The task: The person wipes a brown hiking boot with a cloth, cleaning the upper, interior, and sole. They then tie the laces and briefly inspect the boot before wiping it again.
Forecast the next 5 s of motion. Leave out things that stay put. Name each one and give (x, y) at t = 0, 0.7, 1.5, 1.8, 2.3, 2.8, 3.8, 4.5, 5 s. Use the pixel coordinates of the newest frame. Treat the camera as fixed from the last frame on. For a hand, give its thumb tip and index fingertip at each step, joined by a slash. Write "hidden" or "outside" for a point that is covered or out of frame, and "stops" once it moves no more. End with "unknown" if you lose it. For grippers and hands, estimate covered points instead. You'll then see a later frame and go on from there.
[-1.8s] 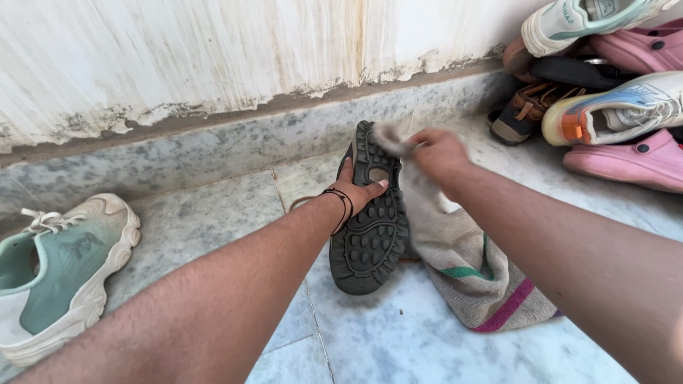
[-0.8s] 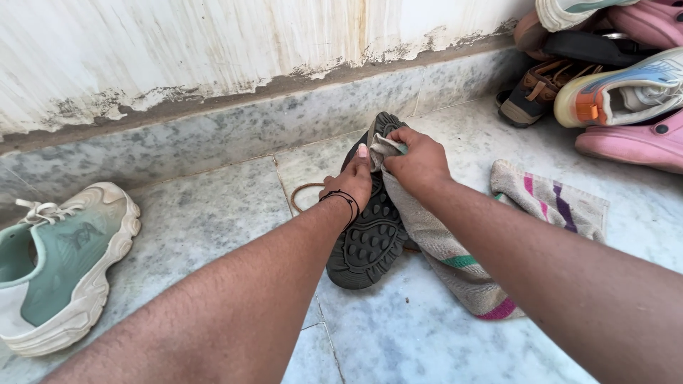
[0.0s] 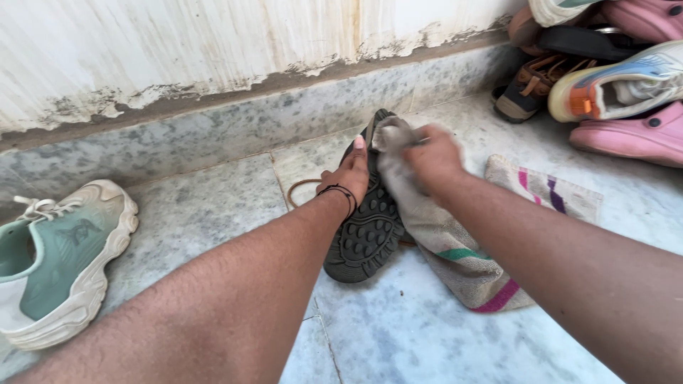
brown hiking boot: (366, 203) (368, 199) (367, 199) (369, 201) (375, 200) (371, 200) (373, 158) (352, 183) (337, 178)
beige cloth with colored stripes: (482, 235) (487, 237) (502, 221) (504, 227) (503, 236) (489, 240) (499, 254) (499, 254) (494, 230)
left hand: (361, 138)/(353, 147) (359, 134)/(352, 148) (355, 133)/(347, 142) (356, 135)/(349, 144) (393, 148)/(362, 145) (388, 171)/(359, 145) (349, 127)/(328, 139) (338, 213)/(352, 126) (345, 212)/(333, 143)
right hand: (398, 157)/(401, 143) (400, 195)/(398, 190) (370, 178)/(367, 180) (378, 197)/(374, 197) (411, 214)/(405, 210) (409, 166)/(408, 166) (392, 157)/(385, 180) (379, 185)/(369, 162) (425, 151)/(426, 145)

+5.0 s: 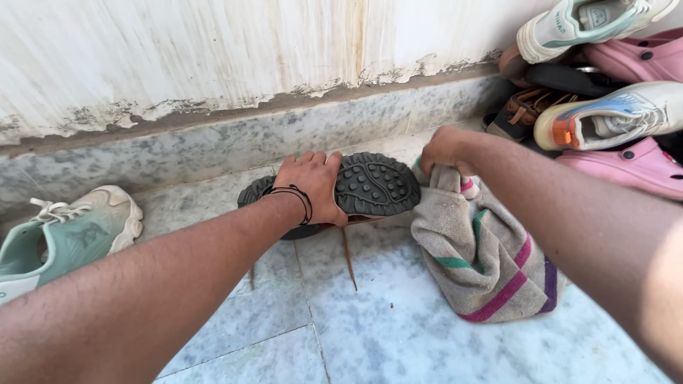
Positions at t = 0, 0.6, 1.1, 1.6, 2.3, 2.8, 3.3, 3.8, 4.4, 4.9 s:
beige cloth with colored stripes: (480, 245) (482, 218) (460, 237) (465, 230) (457, 246) (439, 232) (441, 230) (432, 226) (444, 228) (450, 241)
left hand: (343, 224)/(334, 160) (354, 215)/(331, 166) (358, 217)/(335, 171) (357, 220)/(335, 173) (357, 221)/(334, 173) (359, 222)/(336, 170) (356, 222)/(337, 173) (357, 223)/(338, 172) stops
right hand: (418, 171)/(420, 166) (348, 171)/(351, 155) (397, 161)/(401, 167) (362, 169)/(364, 159) (406, 170)/(409, 177) (363, 152)/(365, 157) (371, 152)/(376, 153) (354, 152)/(361, 152) (408, 157)/(404, 167) (426, 184)/(417, 196)

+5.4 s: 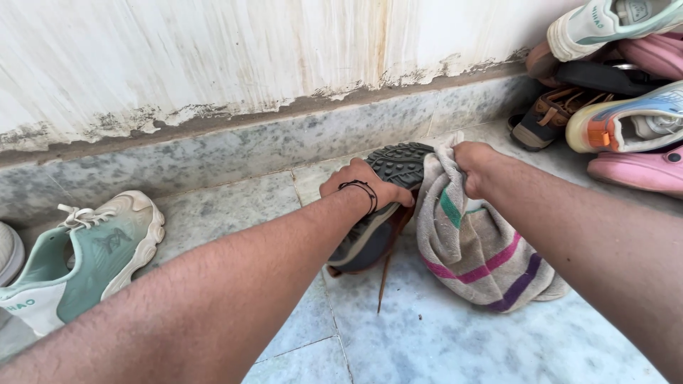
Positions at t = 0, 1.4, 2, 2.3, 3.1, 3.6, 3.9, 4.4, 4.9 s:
brown hiking boot: (379, 203) (366, 192) (385, 190) (394, 216) (365, 217) (371, 218) (389, 218) stops
beige cloth with colored stripes: (478, 235) (474, 236) (480, 248) (479, 246) (503, 224) stops
left hand: (411, 205)/(358, 176) (357, 152)/(336, 183) (350, 149)/(372, 177) (360, 156)/(365, 188) (354, 186)/(361, 155) (367, 168)/(362, 170) (361, 153)/(353, 181) (351, 152)/(345, 176) (366, 111)/(369, 149)
right hand: (451, 151)/(435, 156) (417, 185)/(416, 191) (415, 187)/(411, 198) (405, 187)/(413, 174) (428, 195)/(420, 164) (393, 209)/(408, 213) (408, 192)/(413, 193) (405, 162)/(427, 164) (389, 140)/(379, 156)

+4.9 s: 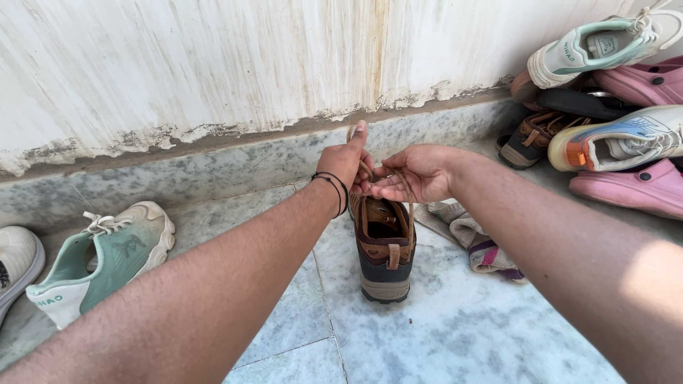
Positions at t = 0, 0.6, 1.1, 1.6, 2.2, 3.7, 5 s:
left hand: (365, 131)/(368, 166) (391, 141)/(390, 181) (384, 165)/(380, 183) (370, 169)/(376, 178) (386, 170)/(378, 193) (391, 175)/(385, 186) (372, 189)/(363, 189)
right hand: (386, 158)/(377, 173) (391, 156)/(378, 174) (379, 188)/(383, 195) (387, 164)/(385, 184) (397, 186)/(391, 181) (391, 175)/(393, 185) (406, 191)/(408, 197)

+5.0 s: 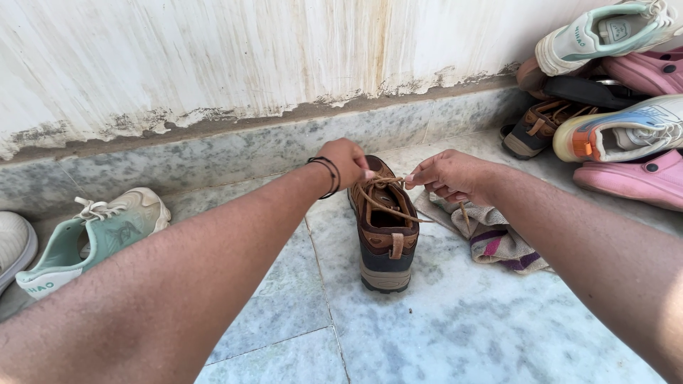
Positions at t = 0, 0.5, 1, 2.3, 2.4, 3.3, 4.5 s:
left hand: (374, 179)/(364, 178) (366, 148)/(367, 163) (381, 157)/(387, 162) (382, 169)/(377, 156) (382, 170)/(375, 155) (386, 173)/(382, 173) (389, 173)/(384, 166)
right hand: (409, 180)/(410, 187) (415, 163)/(408, 175) (404, 155)/(391, 162) (393, 167)/(385, 167) (394, 168)/(387, 167) (389, 168)/(389, 170) (395, 187)/(404, 186)

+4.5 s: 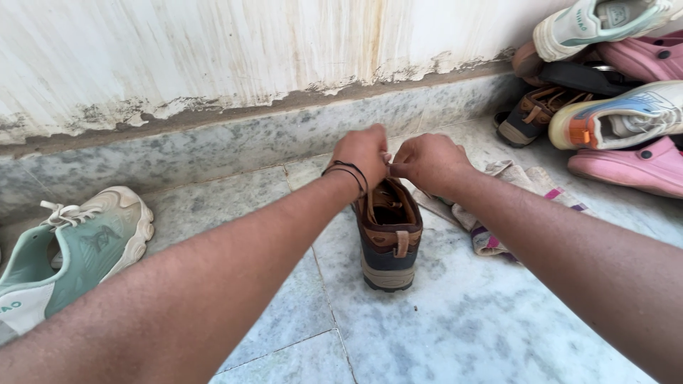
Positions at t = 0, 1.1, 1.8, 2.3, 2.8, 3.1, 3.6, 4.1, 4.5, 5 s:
brown hiking boot: (386, 221) (383, 213) (385, 214) (381, 216) (383, 219) (381, 175) (384, 132) (380, 120) (384, 126) (380, 130)
left hand: (386, 159)/(381, 152) (366, 147)/(363, 156) (365, 150)/(353, 158) (376, 163)/(352, 169) (380, 164)/(371, 188) (380, 153)/(373, 154) (378, 142)/(357, 121) (365, 139)/(347, 103) (364, 161)/(342, 122) (362, 149)/(348, 121)
right hand: (393, 174)/(401, 173) (397, 178)/(410, 188) (407, 178)/(420, 190) (403, 161)/(406, 166) (392, 170)/(394, 193) (392, 144)/(393, 162) (387, 126)/(410, 117) (380, 120)/(423, 81) (379, 135)/(440, 89) (373, 136)/(434, 92)

